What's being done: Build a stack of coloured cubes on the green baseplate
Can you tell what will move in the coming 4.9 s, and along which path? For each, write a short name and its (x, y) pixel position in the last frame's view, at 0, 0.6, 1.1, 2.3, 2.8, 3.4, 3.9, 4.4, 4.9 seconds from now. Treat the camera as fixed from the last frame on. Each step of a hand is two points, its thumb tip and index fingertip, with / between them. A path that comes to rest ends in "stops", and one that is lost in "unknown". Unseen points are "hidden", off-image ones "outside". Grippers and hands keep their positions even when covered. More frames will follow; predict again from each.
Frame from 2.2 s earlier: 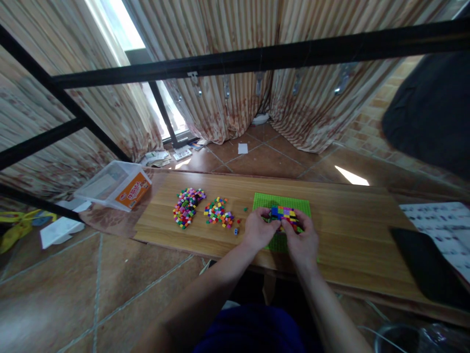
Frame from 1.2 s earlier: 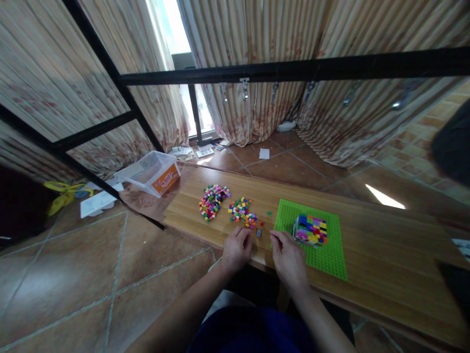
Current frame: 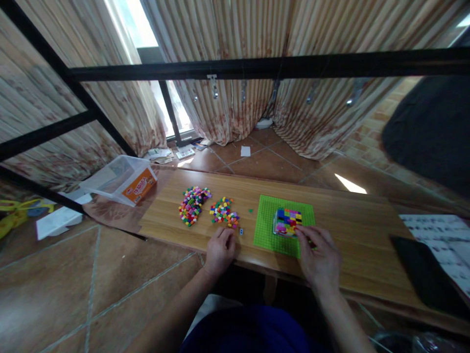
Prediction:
light blue cube: (242, 231) (242, 231) (242, 231) (242, 233) (252, 241) (268, 254) (282, 250) (288, 228) (294, 228)
left hand: (232, 237)/(236, 237) (232, 237)/(237, 237) (233, 237)/(237, 237) (240, 238)/(244, 232) (253, 244)/(252, 243) (271, 255)/(270, 261) (286, 250)/(284, 258) (277, 229)/(278, 224) (291, 227)/(281, 210)
right hand: (299, 233)/(295, 229) (294, 228)/(289, 225) (306, 226)/(307, 222) (315, 232)/(313, 228) (273, 259)/(270, 250) (272, 260)/(266, 255) (287, 254)/(281, 251) (296, 232)/(290, 229) (300, 232)/(296, 227)

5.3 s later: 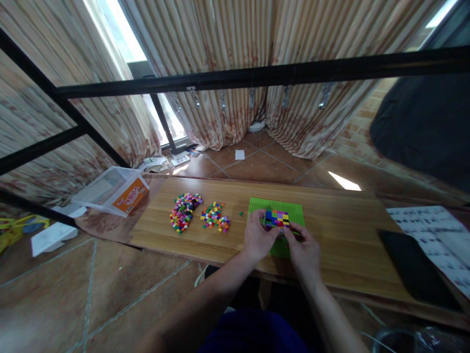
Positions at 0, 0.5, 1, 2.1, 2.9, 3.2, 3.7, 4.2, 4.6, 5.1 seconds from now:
lilac cube: hidden hidden hidden hidden hidden (240, 237) (251, 251) (253, 252) (254, 252) (272, 251)
left hand: (279, 229)/(267, 213) (279, 228)/(266, 215) (270, 226)/(260, 216) (222, 224)/(225, 220) (225, 222)/(227, 218) (237, 242)/(243, 239) (251, 251)/(254, 252) (253, 250)/(253, 251) (251, 253)/(254, 253) (224, 229)/(228, 230)
right hand: (285, 227)/(287, 224) (285, 228)/(287, 223) (295, 228)/(293, 227) (249, 265)/(245, 262) (249, 264)/(245, 262) (250, 252)/(249, 246) (253, 253)/(247, 251) (255, 251)/(251, 253) (254, 253)/(250, 259) (274, 253)/(273, 250)

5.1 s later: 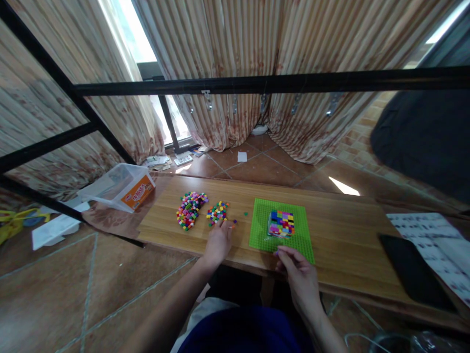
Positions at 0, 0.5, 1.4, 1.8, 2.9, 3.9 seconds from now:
lilac cube: (278, 250) (284, 249) (279, 229) (281, 229) hidden hidden
left hand: (230, 228)/(234, 228) (240, 233)/(245, 226) (273, 227)/(271, 226) (276, 228)/(272, 225) (249, 232)/(251, 230) (230, 235)/(234, 233)
right hand: (280, 252)/(278, 250) (287, 249)/(285, 246) (284, 233)/(282, 228) (288, 232)/(286, 226) (305, 238)/(304, 233) (325, 251)/(325, 249)

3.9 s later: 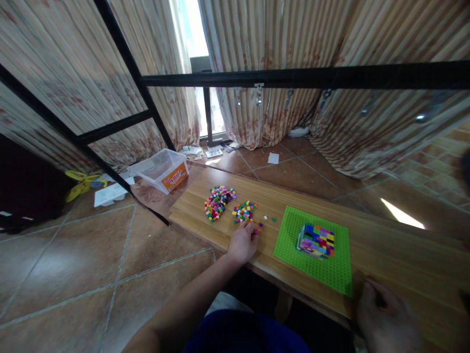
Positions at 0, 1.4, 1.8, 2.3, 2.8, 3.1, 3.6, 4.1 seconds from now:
left hand: (254, 236)/(259, 235) (301, 237)/(306, 243) (307, 242)/(311, 244) (307, 240)/(309, 242) (309, 242)/(305, 235) (310, 242)/(306, 237) (259, 230)/(263, 230) (257, 231)/(261, 231)

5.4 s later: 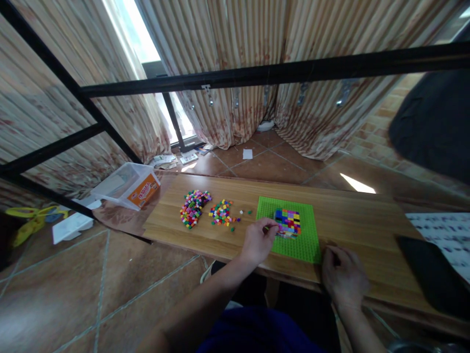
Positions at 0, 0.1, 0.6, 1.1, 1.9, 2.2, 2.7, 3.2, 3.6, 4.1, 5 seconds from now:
left hand: (277, 227)/(280, 230) (278, 228)/(280, 230) (277, 228)/(279, 231) (280, 227)/(279, 227) (281, 221)/(274, 225) (271, 213)/(271, 217) (314, 222)/(297, 216) (307, 224)/(295, 212) (226, 229)/(226, 219) (183, 230)/(183, 221) (192, 198)/(194, 192)
right hand: (330, 251)/(328, 247) (330, 251)/(328, 247) (329, 251)/(328, 248) (329, 251)/(329, 248) (329, 251)/(327, 248) (328, 251)/(327, 248) (327, 251)/(326, 249) (327, 252)/(325, 248) (317, 227)/(316, 224) (270, 204)/(275, 211) (225, 213)/(233, 201)

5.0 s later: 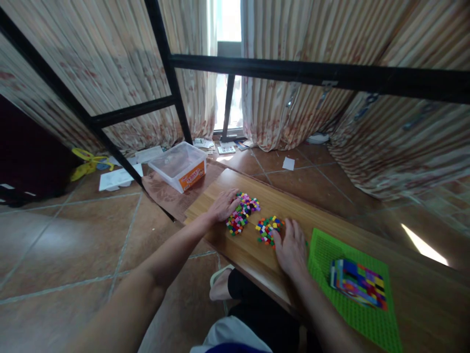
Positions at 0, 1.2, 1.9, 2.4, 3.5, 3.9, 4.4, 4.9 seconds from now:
orange cube: hidden hidden hidden hidden (272, 240) (283, 243) (385, 275) (362, 264)
large pile of coloured cubes: (242, 212) (251, 215) (253, 224) (255, 222) stops
small pile of coloured cubes: (268, 230) (261, 223) (268, 231) stops
left hand: (239, 200)/(241, 192) (240, 217)/(240, 209) (264, 199)/(266, 200) (247, 202)/(249, 200) (232, 204)/(231, 203) stops
right hand: (275, 231)/(284, 219) (268, 223)/(270, 214) (256, 251)/(278, 230) (273, 253)/(280, 239) (275, 243)/(270, 242) (285, 243)/(276, 243) (393, 277)/(376, 272) (369, 261)/(357, 259)

